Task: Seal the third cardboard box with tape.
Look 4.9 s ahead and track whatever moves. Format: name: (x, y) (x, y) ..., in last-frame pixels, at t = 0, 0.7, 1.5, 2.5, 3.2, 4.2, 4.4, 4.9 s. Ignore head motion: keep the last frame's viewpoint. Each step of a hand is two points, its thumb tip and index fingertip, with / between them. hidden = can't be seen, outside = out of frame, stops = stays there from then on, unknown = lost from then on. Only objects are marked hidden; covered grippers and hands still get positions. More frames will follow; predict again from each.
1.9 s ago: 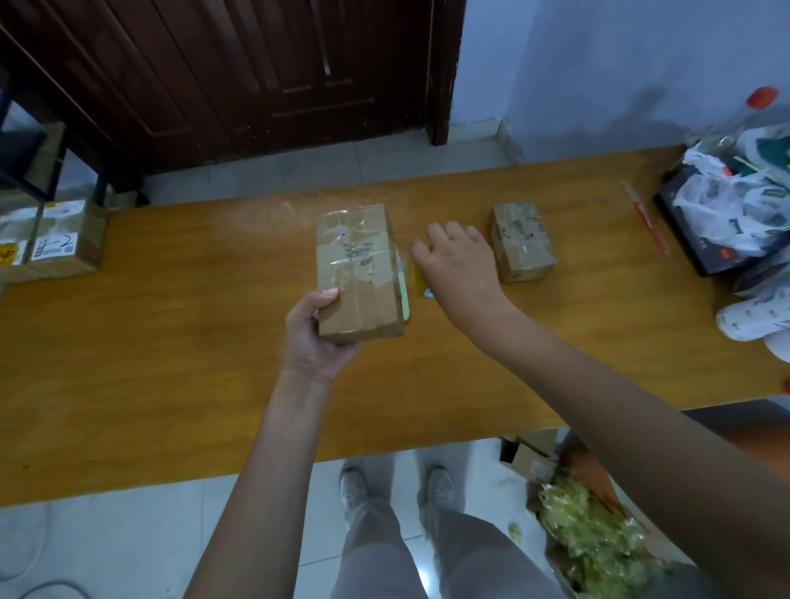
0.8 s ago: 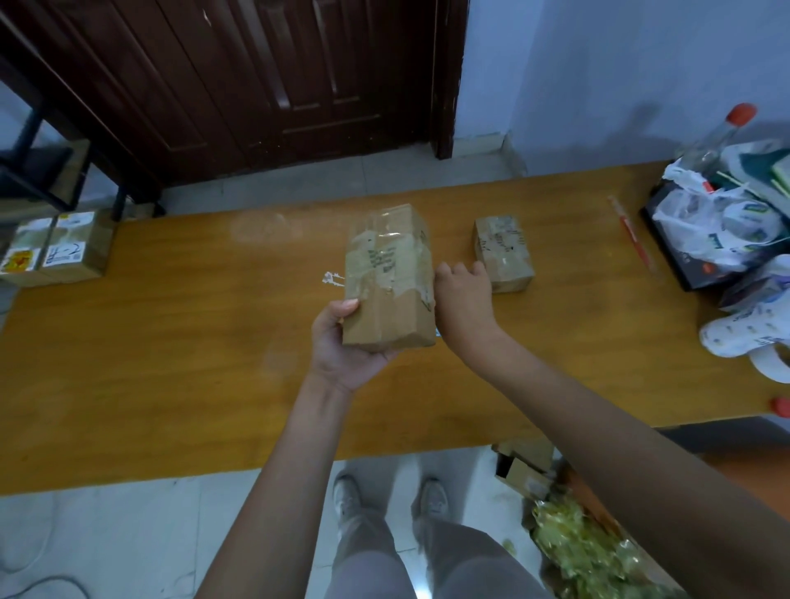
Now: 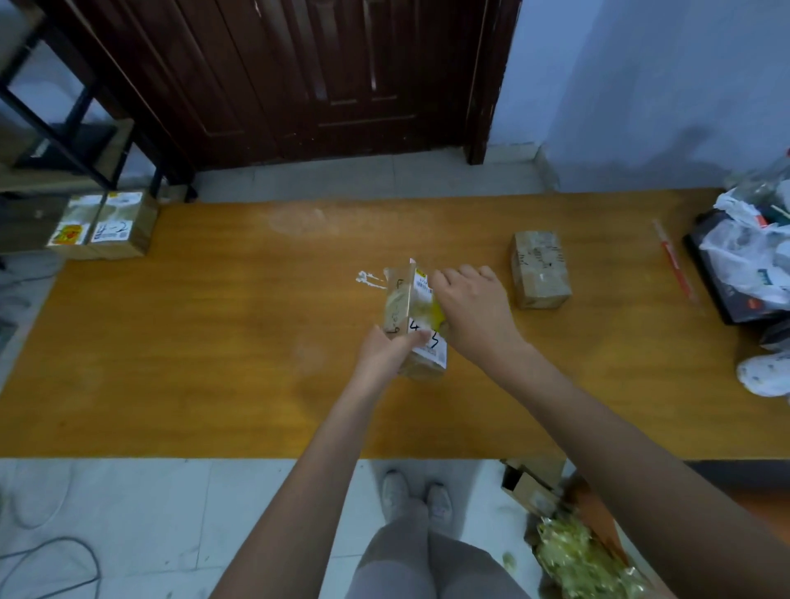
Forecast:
cardboard box with white label marked 4-3: (415, 315) (363, 288) (400, 264) (360, 279) (363, 316) (374, 355) (373, 356) (365, 357)
yellow tape roll: (438, 311) (466, 288) (445, 294) (488, 271) (466, 326) (460, 349) (464, 349) (492, 346)
left hand: (430, 333)/(411, 334) (363, 308)/(355, 307) (387, 280)/(409, 276) (374, 296)/(368, 292) (354, 340)/(365, 331) (365, 311)/(357, 314) (362, 316)/(354, 320) (352, 316)/(346, 321)
right hand: (454, 319)/(443, 287) (507, 289)/(489, 279) (468, 276)/(452, 261) (512, 286)/(495, 271) (500, 324)/(480, 312) (486, 357)/(472, 331) (495, 357)/(484, 330) (522, 346)/(507, 331)

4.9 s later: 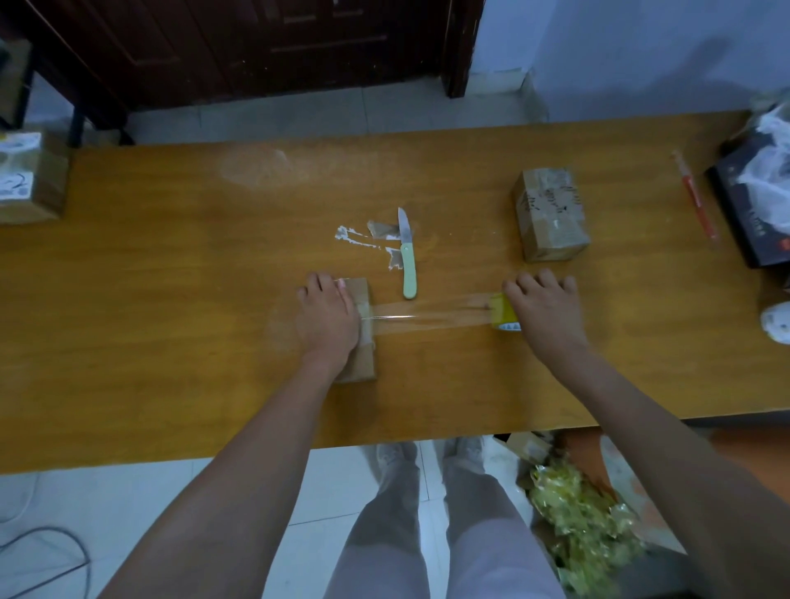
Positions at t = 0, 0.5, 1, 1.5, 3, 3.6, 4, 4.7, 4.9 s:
cardboard box with white label marked 4-3: (354, 330) (356, 330) (356, 329) (356, 330) (347, 329) (343, 327) (342, 328) (371, 315) (379, 291)
yellow tape roll: (509, 311) (488, 313) stops
knife with pale green handle: (407, 253) (407, 253) (403, 243) (397, 344) (394, 246) stops
left hand: (336, 282)/(328, 289) (338, 284)/(329, 289) (339, 285)/(331, 292) (340, 283)/(331, 289) (322, 281)/(323, 291) (314, 281)/(319, 294) (314, 281)/(319, 294) (328, 260)/(336, 270) (345, 235)/(331, 238)
right hand: (538, 307)/(520, 290) (472, 327)/(492, 240) (413, 260)/(418, 255) (396, 347)/(404, 364) (414, 265)/(413, 251) (337, 309)/(347, 326) (357, 311)/(348, 326) (389, 276)/(376, 309) (376, 275)/(379, 281)

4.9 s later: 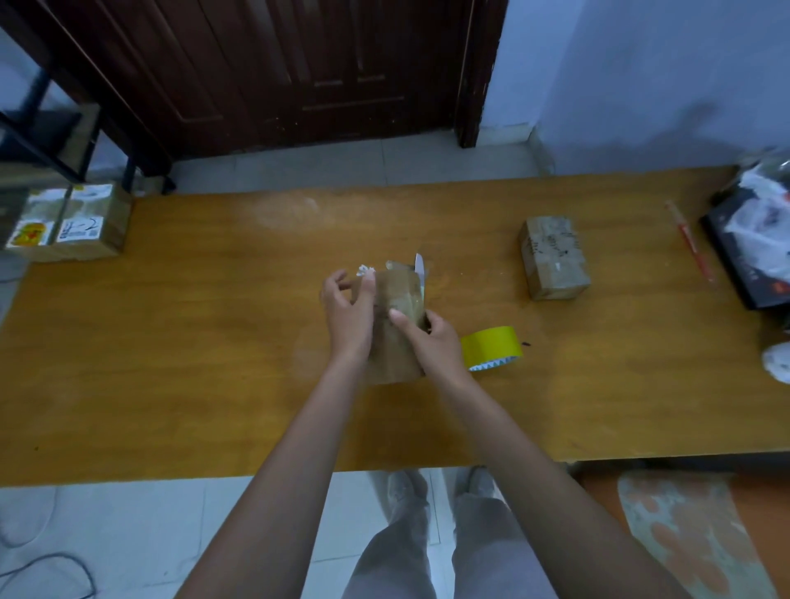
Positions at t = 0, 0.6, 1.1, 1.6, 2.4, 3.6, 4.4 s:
cardboard box with white label marked 4-3: (396, 324) (415, 314) (404, 319) (399, 309) (403, 302) (407, 306) (405, 342)
left hand: (368, 274)/(354, 276) (394, 296)/(400, 297) (386, 292)/(381, 307) (356, 282)/(398, 288) (368, 290)/(392, 291) (386, 280)/(389, 289) (377, 316)/(388, 331)
right hand: (394, 309)/(396, 315) (435, 292)/(423, 315) (401, 302)/(411, 310) (435, 274)/(409, 284) (438, 277)/(413, 301) (422, 284)/(428, 311) (430, 312)/(444, 356)

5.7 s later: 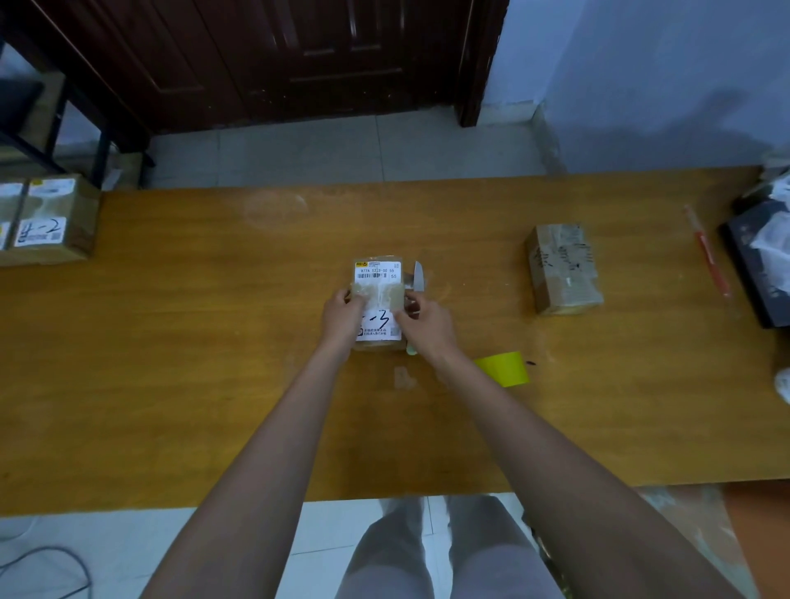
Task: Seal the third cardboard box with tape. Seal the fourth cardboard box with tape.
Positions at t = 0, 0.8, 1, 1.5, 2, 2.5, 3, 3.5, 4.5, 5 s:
yellow tape roll: (502, 369) (502, 369) (502, 369) (502, 369) (502, 369) (502, 369) (502, 369) (491, 378) (531, 389) (528, 393)
small brown cardboard box with black print: (564, 268) (563, 269) (566, 268) (530, 264) (441, 351) (380, 426) (382, 435) (383, 412) (366, 407) (366, 407)
left hand: (358, 299)/(360, 292) (416, 248)/(414, 247) (454, 264)/(448, 269) (457, 300)/(446, 303) (366, 388)/(351, 380) (329, 443)/(326, 432) (339, 394)/(330, 392) (405, 399)/(355, 369) (419, 396)/(431, 388) (368, 391)/(371, 390)
right hand: (398, 308)/(403, 294) (547, 271)/(580, 240) (547, 278)/(570, 255) (503, 287)/(532, 258) (403, 392)/(441, 356) (346, 457)/(386, 414) (428, 373)/(461, 338) (468, 370)/(494, 355) (508, 377)/(550, 378) (503, 380)/(522, 361)

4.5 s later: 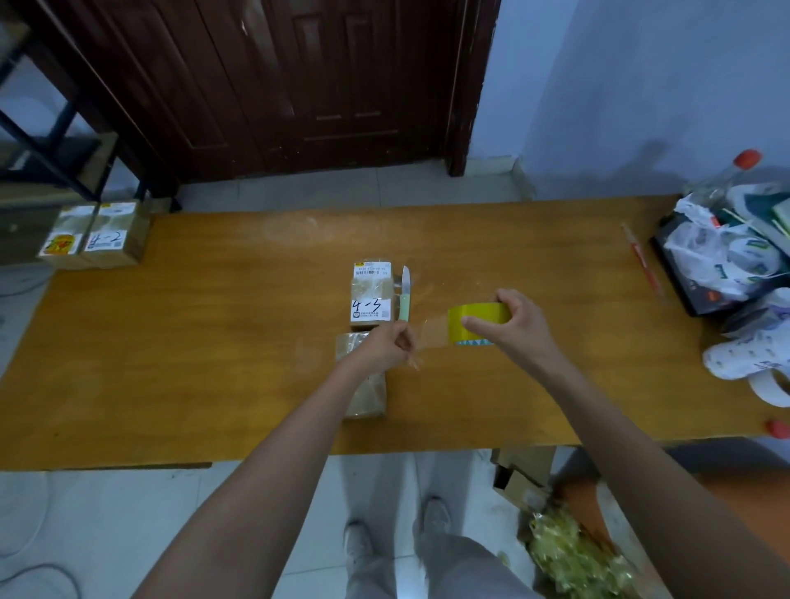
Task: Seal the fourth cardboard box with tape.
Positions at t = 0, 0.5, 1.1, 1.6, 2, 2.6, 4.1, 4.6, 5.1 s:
yellow tape roll: (478, 324) (479, 333) (433, 353) (417, 354) (413, 357) (413, 361) (494, 357) (497, 357) (500, 355)
left hand: (403, 358)/(412, 349) (362, 347)/(364, 348) (325, 362)/(325, 360) (322, 362)/(317, 359) (327, 365)/(323, 362) (366, 365)/(347, 354) (388, 379)/(333, 356) (347, 345)/(331, 353) (344, 343)/(334, 355)
right hand: (463, 321)/(493, 320) (460, 324)/(478, 317) (415, 342)/(447, 320) (403, 347)/(428, 330) (399, 352)/(422, 341) (399, 352)/(430, 338) (521, 361)/(509, 341) (520, 371)/(514, 345) (529, 363)/(525, 346)

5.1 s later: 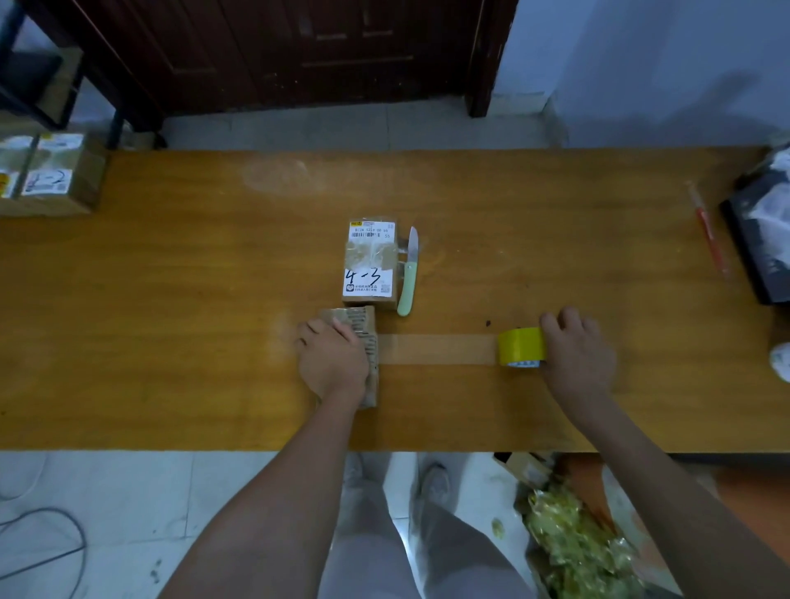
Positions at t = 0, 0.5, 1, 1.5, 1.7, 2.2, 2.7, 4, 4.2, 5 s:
yellow tape roll: (525, 347) (557, 349) (542, 346) stops
knife with pale green handle: (409, 270) (409, 270) (409, 270) (432, 254) (451, 302) (396, 368) (395, 382) (395, 380) (395, 376) (393, 388)
right hand: (559, 356)/(557, 335) (590, 369)/(576, 329) (415, 283)/(431, 277) (431, 274)/(437, 281) (447, 308)/(454, 323) (391, 378)/(398, 376) (387, 388)/(393, 394) (388, 386)/(393, 391) (387, 386)/(394, 390) (388, 404)/(394, 408)

